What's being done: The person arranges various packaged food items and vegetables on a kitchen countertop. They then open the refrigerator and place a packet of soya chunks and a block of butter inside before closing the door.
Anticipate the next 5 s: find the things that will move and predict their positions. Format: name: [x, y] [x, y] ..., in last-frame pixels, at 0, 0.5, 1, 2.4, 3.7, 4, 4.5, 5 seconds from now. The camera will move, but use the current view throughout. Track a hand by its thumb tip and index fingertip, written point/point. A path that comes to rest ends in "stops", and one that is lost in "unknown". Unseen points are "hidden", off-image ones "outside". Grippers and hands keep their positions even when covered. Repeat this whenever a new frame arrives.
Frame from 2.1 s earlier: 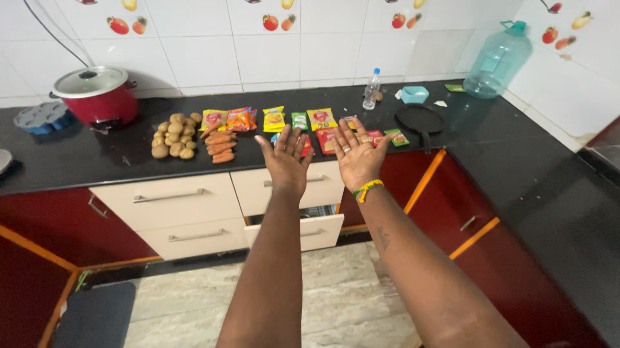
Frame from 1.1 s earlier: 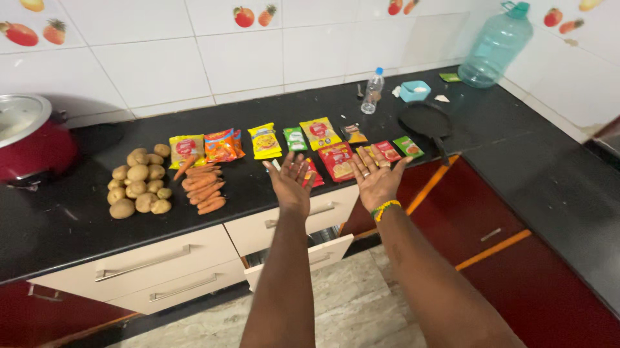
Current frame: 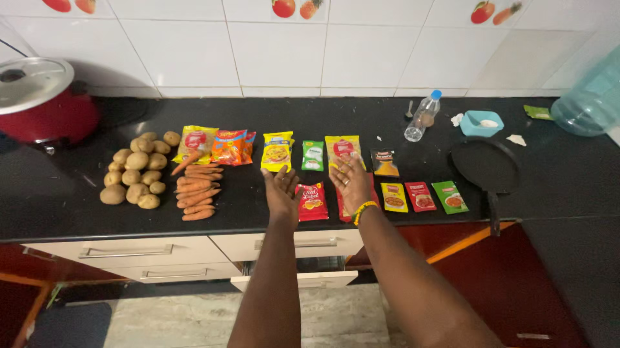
blue and white dairy pouch: [272, 198] [272, 198] [275, 182] [481, 173] hidden hidden hidden hidden
left hand: [262, 172]/[285, 167] [310, 194]/[310, 208] [277, 192]/[275, 192] [470, 168]/[473, 161] unknown
right hand: [356, 157]/[343, 157] [325, 188]/[324, 187] [293, 202]/[296, 193] [473, 193]/[483, 179] unknown

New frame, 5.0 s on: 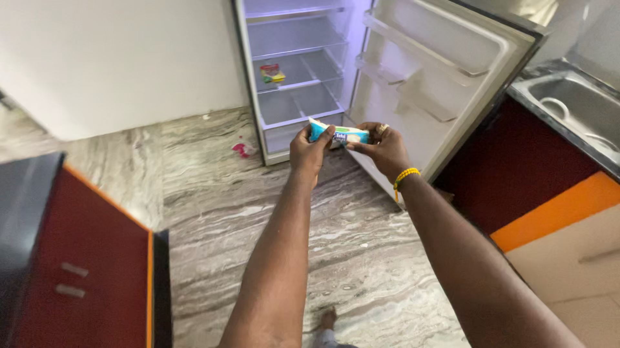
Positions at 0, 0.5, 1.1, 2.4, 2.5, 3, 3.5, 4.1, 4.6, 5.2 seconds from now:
blue and white dairy pouch: [338, 134] [375, 93] [390, 95] [412, 107] [413, 108] [411, 116] [421, 122] [418, 109] stops
left hand: [332, 127]/[326, 127] [369, 81]/[365, 84] [381, 88]/[376, 92] [401, 101]/[403, 100] [399, 100]/[402, 100] [396, 107]/[397, 107] [409, 104]/[409, 112] [405, 95]/[404, 106] [392, 86]/[394, 103] [414, 99]/[423, 120]
right hand: [352, 147]/[358, 133] [381, 102]/[390, 91] [392, 101]/[406, 93] [418, 111]/[429, 103] [420, 112]/[431, 104] [419, 118]/[431, 114] [424, 130]/[439, 127] [426, 116]/[433, 118] [422, 116]/[426, 116] [437, 140]/[442, 142]

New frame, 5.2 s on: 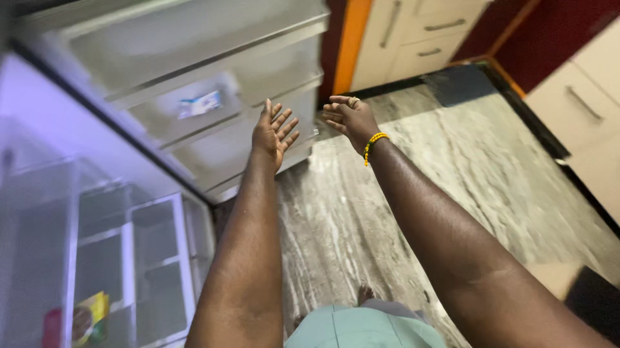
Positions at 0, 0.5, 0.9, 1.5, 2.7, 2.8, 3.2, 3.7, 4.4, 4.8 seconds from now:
blue and white dairy pouch: [199, 104] [199, 104] [199, 104] [241, 97] [248, 95] [248, 95] hidden hidden hidden hidden
left hand: [266, 102]/[278, 106] [320, 81]/[325, 85] [257, 88]/[258, 89] [218, 96]/[202, 105] [305, 86]/[309, 92] [334, 73]/[341, 78] [479, 32]/[504, 46] outside outside outside
right hand: [336, 103]/[333, 99] [365, 95]/[360, 92] [313, 89]/[307, 85] [255, 101]/[260, 87] [324, 95]/[318, 94] [357, 76]/[350, 80] [584, 67]/[535, 59] outside outside outside

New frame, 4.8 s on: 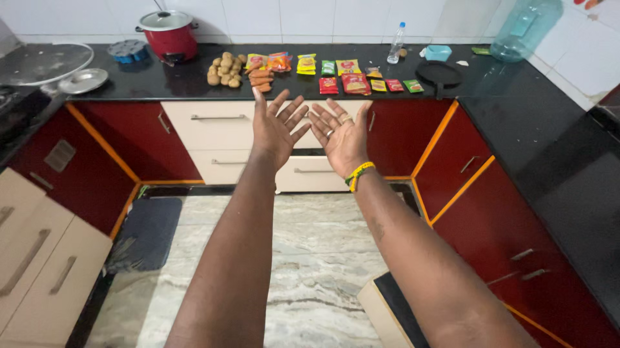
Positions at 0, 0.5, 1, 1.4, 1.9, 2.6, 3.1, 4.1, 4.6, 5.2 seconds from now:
red Red Label tea packet: [328, 85] [328, 85] [328, 85] [328, 85] [328, 85] [328, 85] [334, 90] [306, 62] [252, 68] [173, 124]
left hand: [252, 92]/[287, 92] [259, 68]/[289, 75] [308, 72]/[315, 74] [323, 67]/[326, 75] [321, 69]/[325, 70] [320, 67]/[323, 77] [329, 81]/[331, 87] [302, 58]/[303, 58] [247, 67]/[248, 67] [167, 126]/[165, 124]
right hand: [372, 103]/[326, 100] [356, 82]/[324, 81] [372, 65]/[344, 69] [384, 58]/[359, 67] [377, 56]/[355, 66] [346, 61]/[345, 71] [339, 90]/[346, 93] [313, 56]/[310, 57] [259, 59]/[255, 61] [181, 106]/[174, 111]

